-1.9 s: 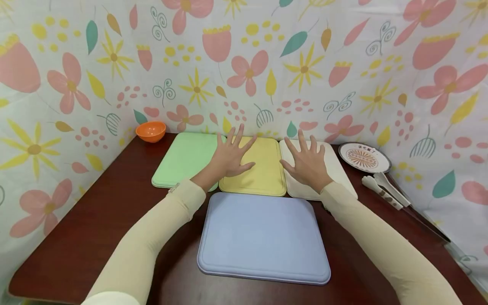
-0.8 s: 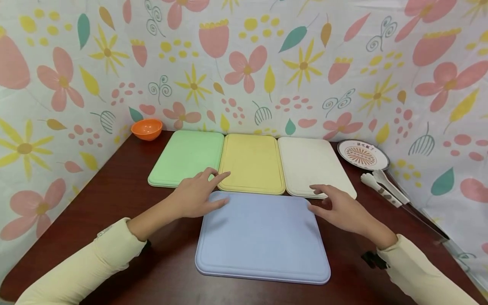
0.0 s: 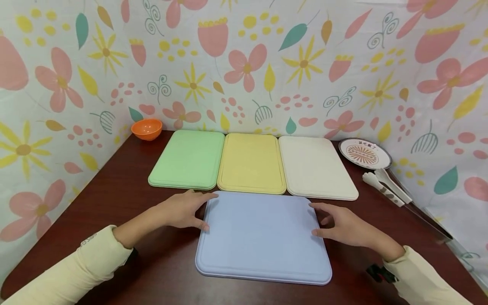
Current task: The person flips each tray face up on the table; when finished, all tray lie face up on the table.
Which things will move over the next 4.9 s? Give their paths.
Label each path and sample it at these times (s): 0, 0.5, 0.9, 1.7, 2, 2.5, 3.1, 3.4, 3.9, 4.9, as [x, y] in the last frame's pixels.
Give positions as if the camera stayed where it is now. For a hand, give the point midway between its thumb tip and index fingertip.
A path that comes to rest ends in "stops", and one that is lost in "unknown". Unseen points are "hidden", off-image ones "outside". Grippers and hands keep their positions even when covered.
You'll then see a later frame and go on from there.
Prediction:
blue tray: [262, 236] [262, 236] [263, 236] [263, 235] [264, 232] [266, 224] [273, 219] [282, 215] [284, 210] [296, 212]
left hand: [222, 212] [221, 217] [222, 214] [229, 208] [226, 200] [231, 192] [249, 173] [264, 162] [276, 152] [306, 137]

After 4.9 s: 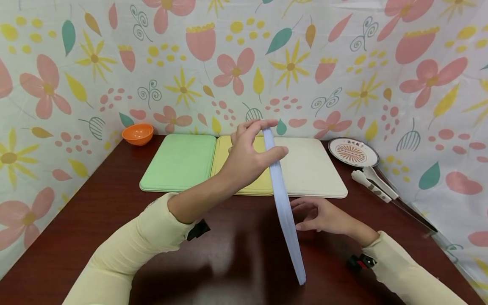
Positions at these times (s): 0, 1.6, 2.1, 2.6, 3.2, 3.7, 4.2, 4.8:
blue tray: [285, 210] [307, 205] [310, 207] [314, 206] [319, 203] [318, 199] [322, 198] [327, 195]
left hand: [291, 135] [324, 128] [333, 128] [335, 128] [312, 148] [283, 206] [274, 213] [269, 207]

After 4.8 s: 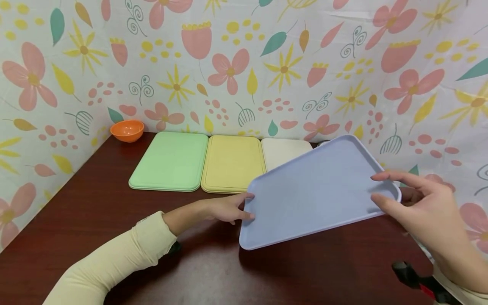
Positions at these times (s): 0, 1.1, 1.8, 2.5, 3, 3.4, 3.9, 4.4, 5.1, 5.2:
blue tray: [319, 193] [286, 199] [269, 213] [259, 228] [256, 235] stops
left hand: [262, 206] [234, 190] [221, 198] [213, 208] [211, 213] [210, 215] [210, 218] [211, 217] [215, 204] [218, 201]
right hand: [380, 186] [352, 202] [325, 207] [312, 215] [309, 220] [308, 221] [306, 223] [307, 221] [311, 211] [312, 209]

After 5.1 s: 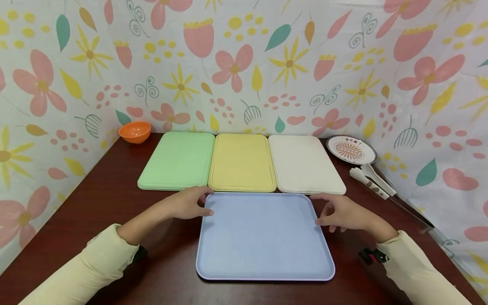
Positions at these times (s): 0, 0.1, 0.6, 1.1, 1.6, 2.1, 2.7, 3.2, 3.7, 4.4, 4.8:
left hand: [221, 204] [224, 201] [244, 188] [264, 178] [285, 170] [296, 152] [295, 145] [291, 141] stops
right hand: [320, 210] [321, 208] [324, 192] [328, 180] [336, 179] [340, 185] [342, 189] stops

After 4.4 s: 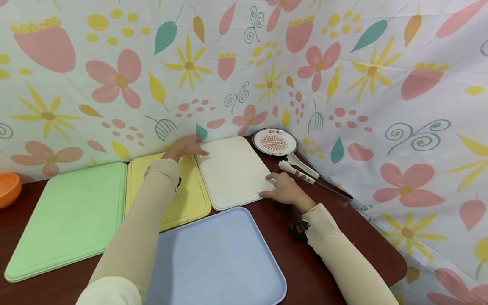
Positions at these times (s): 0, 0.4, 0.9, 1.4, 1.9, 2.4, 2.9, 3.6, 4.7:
white tray: [236, 171] [236, 171] [237, 169] [238, 165] [239, 162] [237, 156] [237, 149] [235, 146] [239, 142]
left hand: [213, 147] [214, 144] [211, 137] [211, 135] [212, 129] [211, 120] [211, 112] [210, 108] [215, 106]
right hand: [272, 186] [273, 186] [275, 184] [276, 182] [278, 177] [277, 172] [279, 167] stops

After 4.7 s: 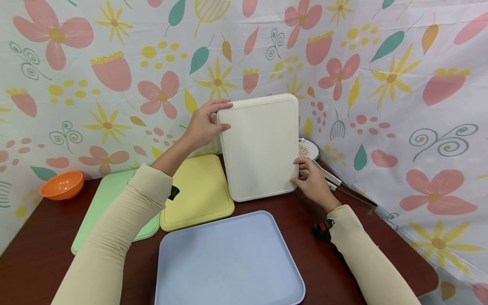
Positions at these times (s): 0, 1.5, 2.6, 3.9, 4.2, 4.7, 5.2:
right hand: [301, 171] [305, 164] [313, 145] [314, 110] [316, 108] [311, 108] [304, 115]

